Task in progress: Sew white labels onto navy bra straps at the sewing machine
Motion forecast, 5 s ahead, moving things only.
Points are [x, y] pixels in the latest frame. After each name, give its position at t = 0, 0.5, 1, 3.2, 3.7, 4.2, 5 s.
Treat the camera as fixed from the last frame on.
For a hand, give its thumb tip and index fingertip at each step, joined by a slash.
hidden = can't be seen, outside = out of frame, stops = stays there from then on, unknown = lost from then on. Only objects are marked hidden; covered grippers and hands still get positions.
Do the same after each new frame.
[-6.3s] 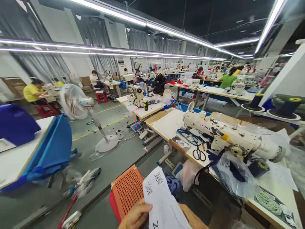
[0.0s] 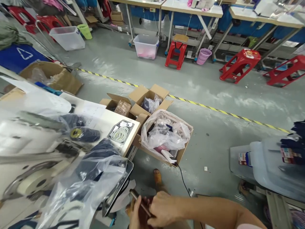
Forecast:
black smartphone: [142, 207] [140, 211] [139, 214] outside hidden hidden outside
right hand: [150, 221]/[156, 214] [158, 146]/[158, 142] [162, 140]/[160, 138] unknown

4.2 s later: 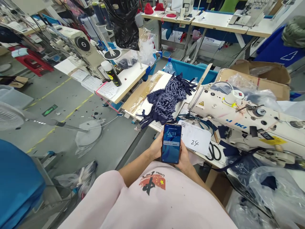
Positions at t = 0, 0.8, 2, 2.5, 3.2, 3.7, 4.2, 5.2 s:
white paper ticket with QR codes marked 24: [194, 138] [194, 138] [194, 138] [193, 135] [201, 136] stops
black smartphone: [171, 144] [179, 146] [183, 145] [167, 144] [185, 148] [186, 148] [184, 149] [183, 149]
left hand: [164, 130]/[178, 135] [173, 133]/[184, 136] [178, 134]/[187, 136] [164, 134]/[173, 138] [181, 135]/[190, 140] [183, 135]/[192, 140] [182, 136]/[190, 141] [180, 136]/[190, 139]
right hand: [179, 139]/[171, 141] [186, 141]/[179, 141] [199, 151]/[190, 140] [195, 150]/[191, 143] [189, 153]/[185, 148] [200, 155]/[195, 142] [204, 153]/[197, 144] [198, 156]/[195, 146]

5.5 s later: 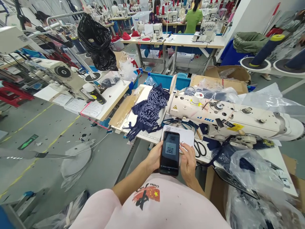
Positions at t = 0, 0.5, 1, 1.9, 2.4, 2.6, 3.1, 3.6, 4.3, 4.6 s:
black smartphone: [170, 153] [170, 151] [169, 147] [163, 146] [164, 146] [164, 147] [162, 142] stops
left hand: [165, 140]/[175, 142] [166, 139]/[174, 142] [166, 133]/[173, 136] [157, 136]/[165, 137] [158, 136]/[165, 137] [158, 137]/[165, 136] [156, 134]/[166, 135] stops
right hand: [184, 157]/[179, 148] [182, 155]/[178, 146] [182, 149]/[178, 139] [179, 152]/[172, 141] [172, 148]/[169, 136] [171, 147]/[169, 135] [179, 160]/[172, 149] [177, 164]/[171, 153] [176, 166]/[171, 154] [179, 161]/[175, 152]

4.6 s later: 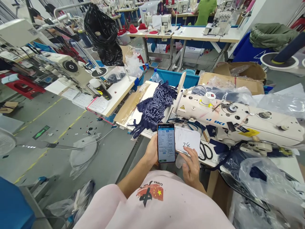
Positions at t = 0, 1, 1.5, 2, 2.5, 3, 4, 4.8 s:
black smartphone: [166, 143] [162, 143] [162, 142] [161, 141] [161, 139] [161, 136] stops
left hand: [160, 133]/[169, 134] [156, 133]/[167, 135] [156, 131]/[166, 134] [156, 131]/[166, 133] [155, 130]/[165, 131] [155, 127]/[165, 129] stops
right hand: [184, 164]/[180, 154] [172, 161]/[172, 157] [171, 160]/[171, 156] [171, 159]/[170, 154] [170, 157]/[170, 153] [170, 154]/[170, 150] [162, 164]/[159, 153] [161, 165]/[159, 154]

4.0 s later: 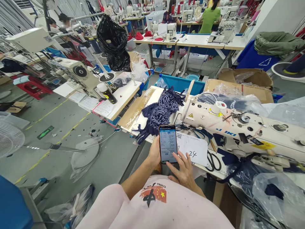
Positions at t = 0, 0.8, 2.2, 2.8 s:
right hand: [170, 175]/[167, 163] [169, 176]/[167, 164] [178, 168]/[176, 159] [178, 168]/[175, 161]

